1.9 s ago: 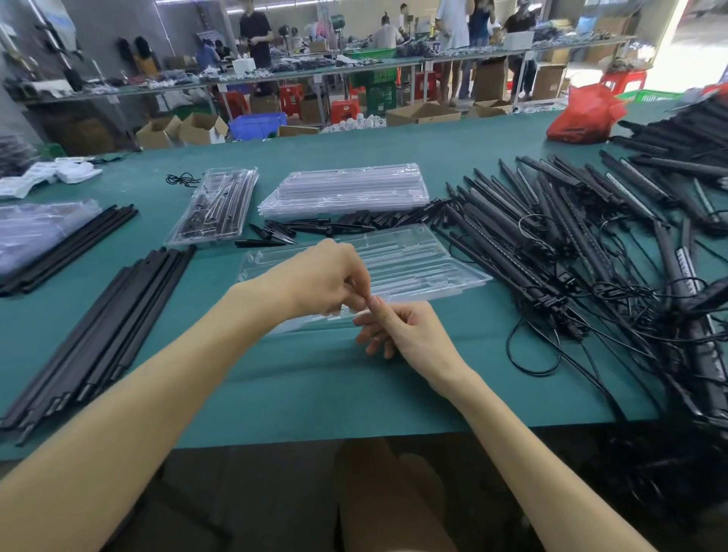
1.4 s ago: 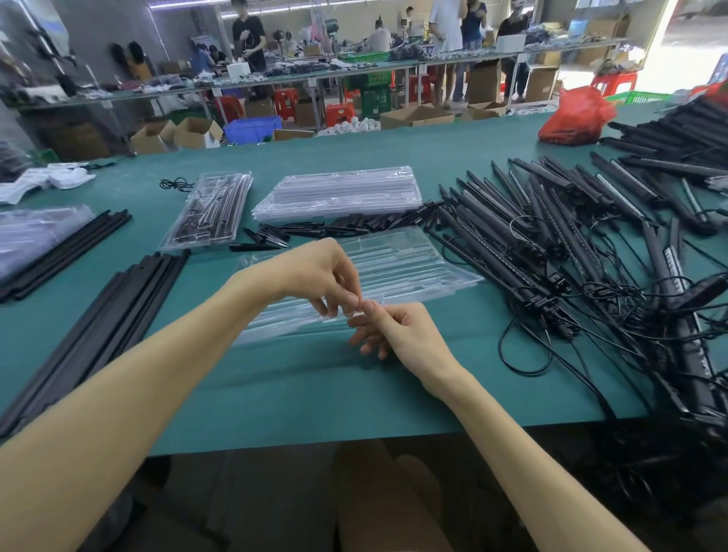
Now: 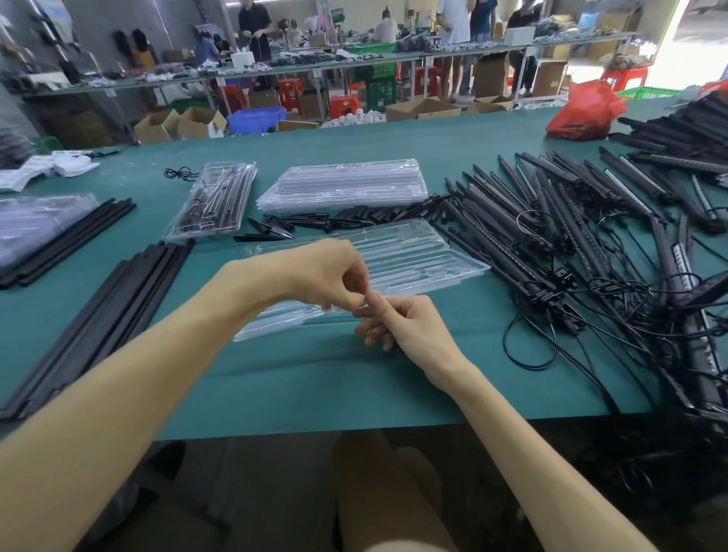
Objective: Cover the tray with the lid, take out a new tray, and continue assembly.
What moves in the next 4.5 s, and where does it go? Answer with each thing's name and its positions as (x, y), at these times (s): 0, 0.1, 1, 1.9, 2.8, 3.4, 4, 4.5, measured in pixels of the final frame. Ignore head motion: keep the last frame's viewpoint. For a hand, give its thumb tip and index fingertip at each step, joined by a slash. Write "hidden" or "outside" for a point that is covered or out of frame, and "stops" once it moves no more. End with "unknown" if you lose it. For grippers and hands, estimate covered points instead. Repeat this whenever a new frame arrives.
left hand: (360, 296)/(363, 303) (361, 296)/(364, 302) (336, 283)/(351, 290) (344, 293)/(355, 297) (363, 294)/(364, 293) (365, 298)/(367, 297) stops
right hand: (371, 292)/(358, 313) (372, 290)/(358, 313) (385, 274)/(370, 297) (383, 281)/(372, 302) (376, 286)/(367, 309) (376, 293)/(365, 310) stops

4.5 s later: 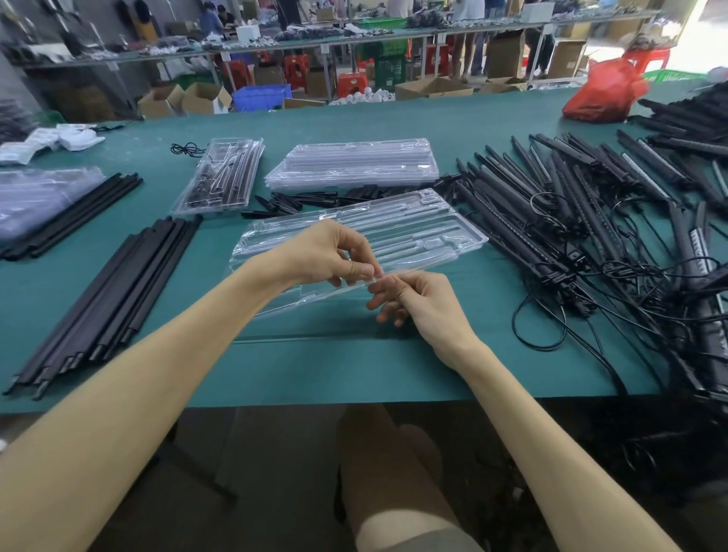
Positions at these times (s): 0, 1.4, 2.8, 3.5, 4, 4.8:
clear plastic tray: (366, 249) (371, 236) (378, 252) (381, 245) (383, 240) (365, 261)
nested clear plastic trays: (366, 239) (365, 223) (369, 152) (361, 127) (368, 160) (350, 193)
left hand: (375, 275)/(379, 275) (372, 264)/(381, 245) (321, 207)/(332, 192) (309, 192)/(316, 172) (336, 208)/(343, 193) (337, 229)/(345, 216)
right hand: (386, 275)/(374, 291) (397, 277)/(385, 281) (420, 275)/(409, 259) (419, 273)/(409, 259) (424, 265)/(434, 253) (434, 287)/(482, 227)

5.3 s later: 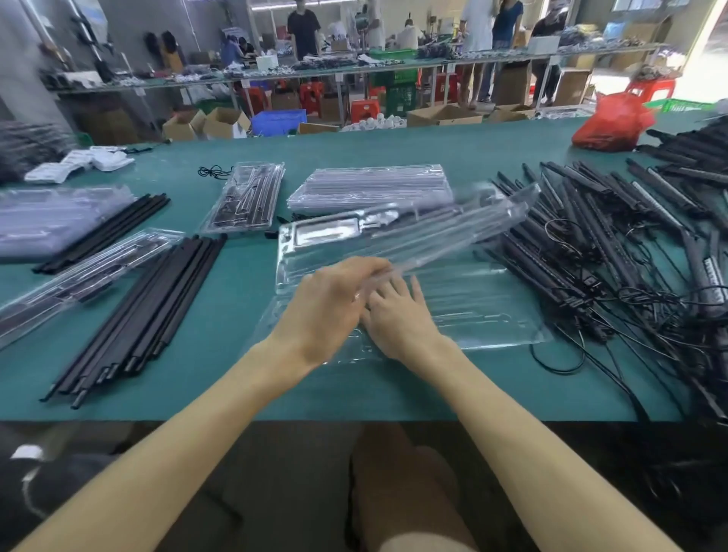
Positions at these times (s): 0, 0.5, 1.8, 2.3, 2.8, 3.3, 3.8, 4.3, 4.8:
nested clear plastic trays: (398, 233) (376, 231) (371, 182) stops
long black rod: hidden hidden hidden hidden hidden hidden (185, 300) (185, 300) (201, 297)
left hand: (370, 283)/(390, 262) (317, 271)/(353, 240) (360, 200)/(374, 192) (356, 199)/(377, 185) (381, 211)/(377, 193) (395, 226)/(390, 209) (356, 285)/(358, 270) (194, 301)/(191, 295) (195, 299)/(192, 296)

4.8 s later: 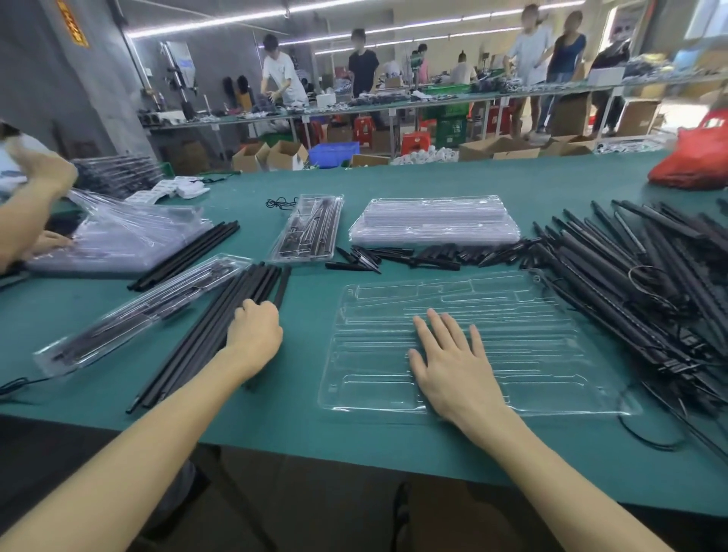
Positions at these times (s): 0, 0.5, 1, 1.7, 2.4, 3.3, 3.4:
long black rod: (270, 322) (285, 329) (385, 322) (437, 332) (444, 360) (441, 344) (439, 331)
left hand: (263, 324)/(260, 320) (291, 329)/(292, 338) (380, 304)/(391, 308) (468, 327)/(461, 324) (469, 371)/(474, 346) (461, 344)/(463, 337) (462, 330)/(465, 324)
right hand: (414, 346)/(419, 310) (413, 347)/(419, 310) (404, 351)/(425, 311) (419, 398)/(403, 373) (403, 373)/(401, 378) (401, 372)/(393, 364) (403, 372)/(395, 366)

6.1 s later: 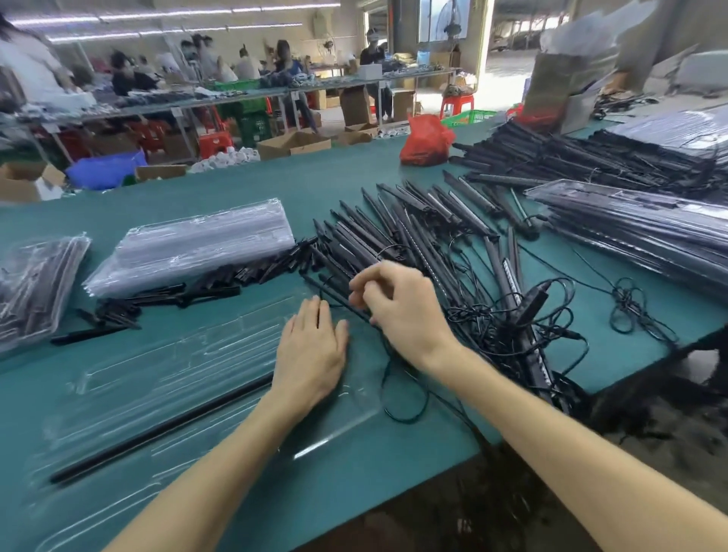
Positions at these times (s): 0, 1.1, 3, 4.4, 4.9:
black light bar assembly with cord: hidden (433, 223) (318, 318) (320, 324) (307, 315)
left hand: (339, 320)/(322, 299) (345, 321)/(332, 295) (326, 323)/(328, 321) (336, 330)/(338, 322) (333, 329)/(341, 325)
right hand: (373, 284)/(354, 287) (413, 208)/(413, 214) (375, 352)/(373, 339) (453, 269)/(448, 269) (365, 195)/(371, 199)

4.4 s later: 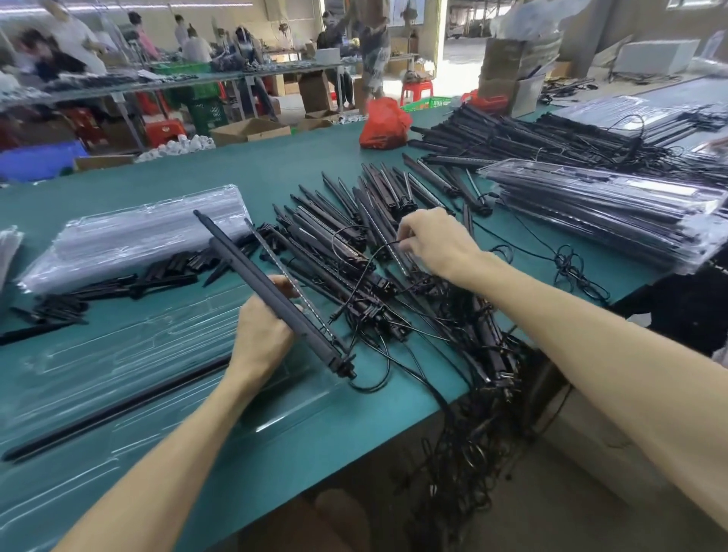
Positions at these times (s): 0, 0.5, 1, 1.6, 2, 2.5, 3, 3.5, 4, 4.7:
black light bar assembly with cord: (281, 303) (265, 293) (269, 294) (279, 278) (288, 265) (263, 278) (208, 274) (246, 294) (276, 339) (211, 304)
left hand: (298, 308)/(299, 299) (294, 306)/(302, 302) (296, 306)/(303, 299) (283, 297)/(296, 294) (306, 279)/(316, 269) (270, 260)/(278, 256) (215, 256)/(221, 249) (235, 248)/(258, 250) (272, 264)/(306, 275) (228, 261)/(230, 264)
right hand: (409, 242)/(405, 242) (316, 169)/(323, 173) (325, 214)/(329, 223) (328, 314)/(302, 255) (325, 295)/(300, 237) (326, 279)/(303, 223) (379, 291)/(363, 256) (366, 295)/(363, 294) (310, 247)/(309, 249) (346, 288)/(354, 260)

